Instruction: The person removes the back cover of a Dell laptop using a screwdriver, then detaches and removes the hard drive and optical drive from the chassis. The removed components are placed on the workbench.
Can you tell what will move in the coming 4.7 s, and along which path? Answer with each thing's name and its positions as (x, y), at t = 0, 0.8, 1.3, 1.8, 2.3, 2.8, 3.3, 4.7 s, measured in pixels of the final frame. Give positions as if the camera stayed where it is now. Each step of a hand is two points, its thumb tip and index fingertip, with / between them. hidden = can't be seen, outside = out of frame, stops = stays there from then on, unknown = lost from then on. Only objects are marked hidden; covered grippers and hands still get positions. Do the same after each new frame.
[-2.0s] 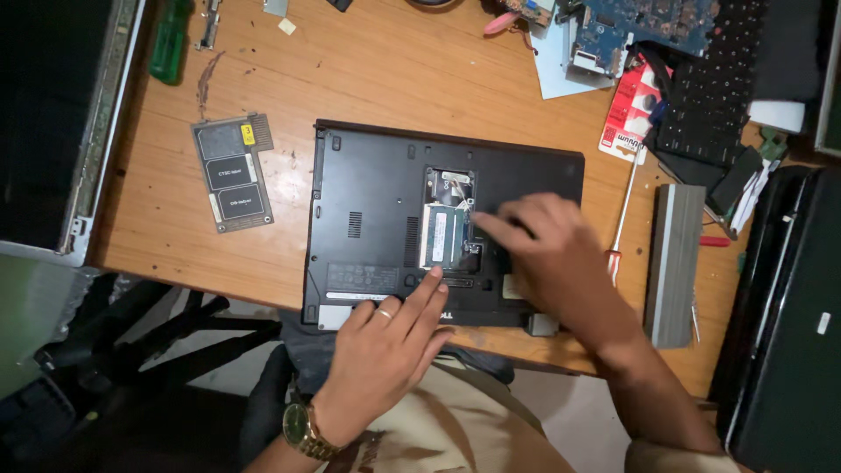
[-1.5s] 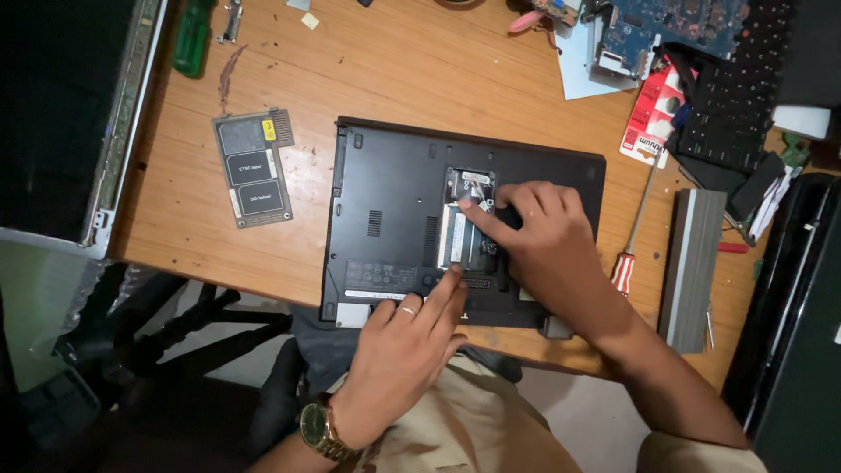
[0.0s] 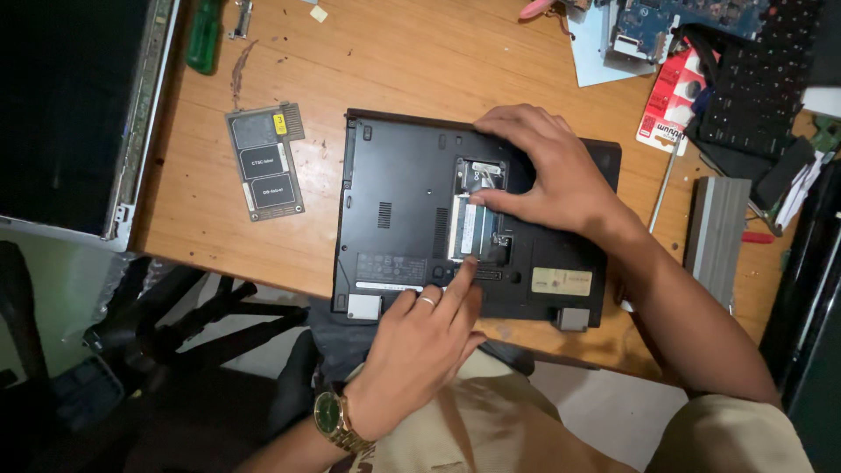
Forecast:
blue RAM stick with white label: (473, 230) (473, 230) (473, 230) (483, 230) (395, 158) (278, 154) (271, 163) (271, 163)
left hand: (478, 346)/(468, 293) (482, 358)/(464, 303) (478, 345)/(463, 296) (472, 339)/(461, 296) (469, 348)/(465, 302) (468, 348)/(466, 307) (486, 344)/(481, 303) (489, 323)/(475, 262)
right hand: (478, 205)/(482, 129) (479, 189)/(487, 132) (489, 265)/(482, 199) (495, 265)/(496, 206) (410, 194)/(413, 124) (292, 191)/(281, 113) (489, 196)/(496, 159) (479, 191)/(486, 133)

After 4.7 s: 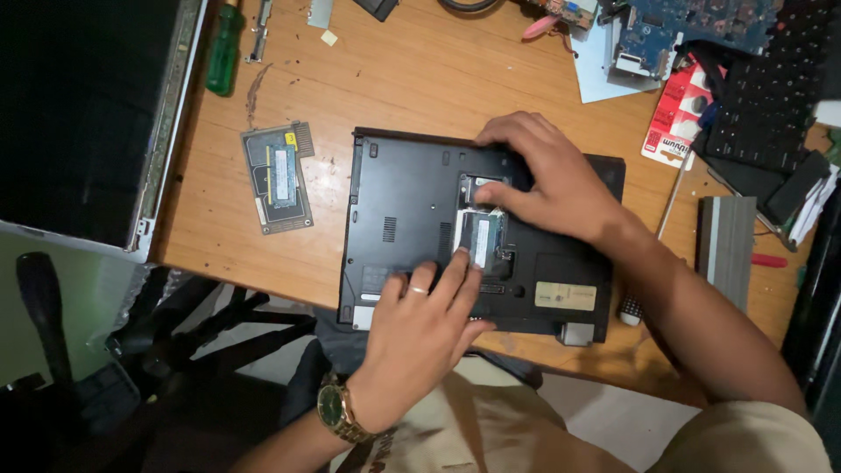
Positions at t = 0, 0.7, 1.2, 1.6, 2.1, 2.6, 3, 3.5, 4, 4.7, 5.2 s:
dark green RAM stick with white label: (482, 240) (482, 240) (482, 240) (482, 240) (482, 240) (482, 240) (482, 240) (482, 240) (487, 241) (346, 180) (278, 186)
left hand: (486, 329)/(472, 268) (496, 348)/(474, 273) (503, 338)/(465, 265) (483, 329)/(455, 268) (473, 329)/(456, 279) (473, 327)/(457, 278) (473, 327)/(455, 280) (472, 331)/(454, 285) (470, 329)/(452, 286) (471, 333)/(465, 287) (472, 338)/(460, 290)
right hand: (475, 199)/(481, 143) (486, 212)/(486, 158) (488, 175)/(488, 138) (494, 267)/(499, 257) (494, 300)/(494, 275) (493, 302)/(488, 272) (493, 304)/(490, 272) (502, 271)/(507, 204) (501, 275)/(500, 213) (363, 213)/(351, 146) (345, 138)/(339, 45)

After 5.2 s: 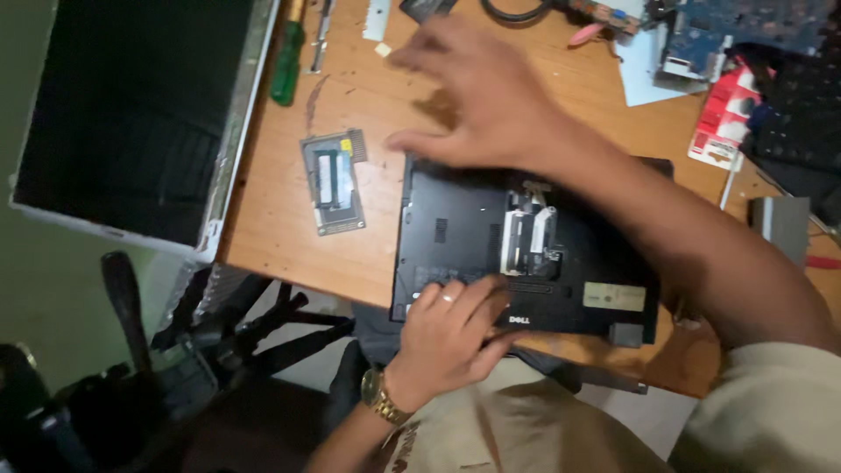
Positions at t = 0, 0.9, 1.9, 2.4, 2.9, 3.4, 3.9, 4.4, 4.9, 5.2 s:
red and white screwdriver: (727, 191) (727, 191) (784, 258) outside outside outside hidden outside outside outside
left hand: (515, 337)/(504, 289) (527, 319)/(529, 269) (515, 316)/(520, 272) (517, 313)/(524, 266) (524, 310)/(515, 248) (532, 314)/(499, 223) stops
right hand: (401, 143)/(400, 58) (695, 263)/(724, 250) (683, 305)/(718, 287) outside (700, 276)/(712, 253) (700, 280)/(689, 255) outside (728, 189)/(740, 146) (711, 186)/(735, 146) (697, 200)/(720, 155)

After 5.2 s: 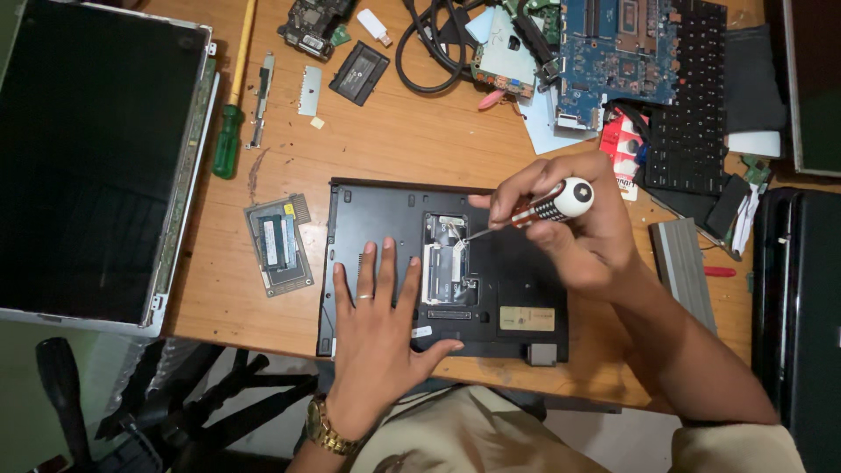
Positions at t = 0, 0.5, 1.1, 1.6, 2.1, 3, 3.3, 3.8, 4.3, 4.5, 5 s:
red and white screwdriver: (547, 206) (556, 190) (528, 211) (533, 187) (537, 200) (538, 192) (527, 202) (533, 186) (537, 195) (544, 193) (538, 188)
left hand: (460, 345)/(411, 258) (459, 345)/(409, 258) (462, 293)/(443, 248) (482, 228)/(486, 223) (478, 234)/(489, 223) (497, 229)/(476, 230) (499, 234)/(474, 232) (498, 229)/(469, 223) (491, 235)/(475, 223) (497, 232)/(476, 224) (494, 234)/(476, 217)
right hand: (536, 220)/(545, 181) (545, 212)/(554, 173) (509, 247)/(501, 202) (491, 233)/(503, 212) (510, 237)/(513, 186) (514, 238)/(532, 189) (522, 230)/(530, 202) (486, 229)/(495, 212) (499, 232)/(494, 209) (495, 223)/(506, 215) (493, 232)/(498, 212)

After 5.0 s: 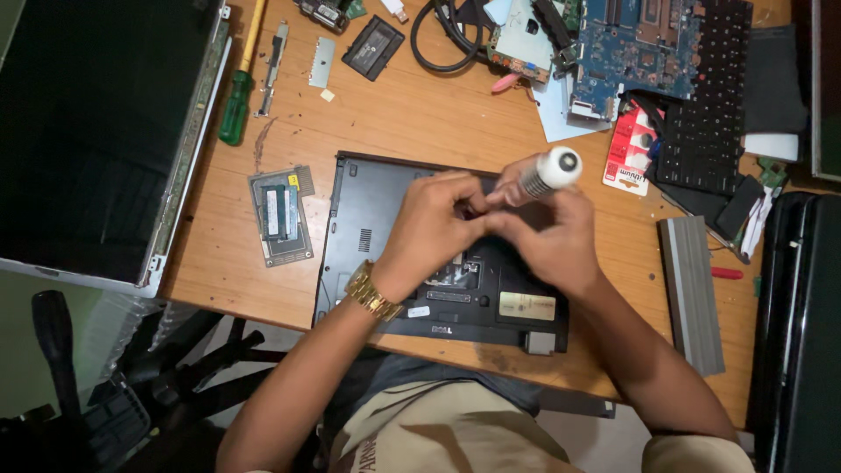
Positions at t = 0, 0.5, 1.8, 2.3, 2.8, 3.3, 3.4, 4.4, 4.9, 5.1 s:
red and white screwdriver: (541, 177) (568, 167) (601, 191) (653, 197) stops
left hand: (495, 220)/(479, 202) (501, 221)/(481, 201) (284, 139)/(276, 135) (387, 263)/(349, 225) (388, 273)/(351, 226) (488, 267)/(456, 225) (493, 267)/(461, 225) (491, 284)/(457, 227) (436, 294)/(423, 273) (430, 289)/(407, 247)
right hand: (495, 215)/(501, 196) (506, 200)/(517, 180) (597, 239)/(606, 245) (570, 273)/(588, 240) (578, 265)/(589, 237) (570, 262)/(573, 238) (569, 264)/(574, 239) (568, 257)/(574, 228) (563, 252)/(559, 221) (556, 248)/(557, 213)

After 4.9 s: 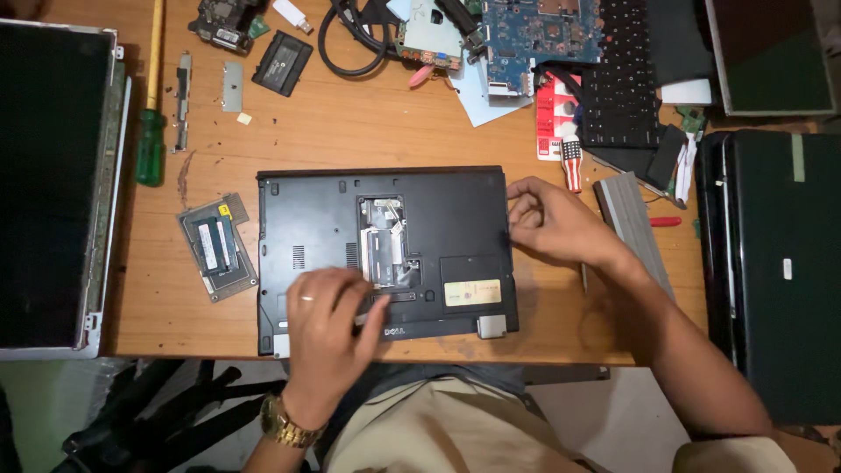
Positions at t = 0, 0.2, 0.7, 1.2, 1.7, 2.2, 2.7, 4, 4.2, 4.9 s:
silver optical drive: hidden hidden (519, 220) (530, 218) (544, 224) (551, 225) (555, 222) (465, 265) (381, 272) (115, 244)
long gray ribbed case: (632, 234) (632, 234) (632, 234) (632, 234) (632, 234) (632, 234) (656, 238) stops
left hand: (388, 299)/(370, 281) (383, 295)/(351, 258) (381, 288)/(344, 251) (386, 287)/(336, 244) (387, 288)/(341, 243) (388, 288)/(344, 245) (388, 287)/(349, 245) (406, 325)/(388, 273) (353, 303)/(352, 278) (128, 279)/(120, 270)
right hand: (514, 233)/(507, 203) (506, 230)/(503, 196) (527, 217)/(520, 191) (541, 214)/(543, 183) (567, 219)/(573, 185) (584, 216)/(591, 187) (597, 210)/(608, 184) (557, 248)/(565, 207) (544, 249)/(537, 219) (573, 233)/(590, 206)

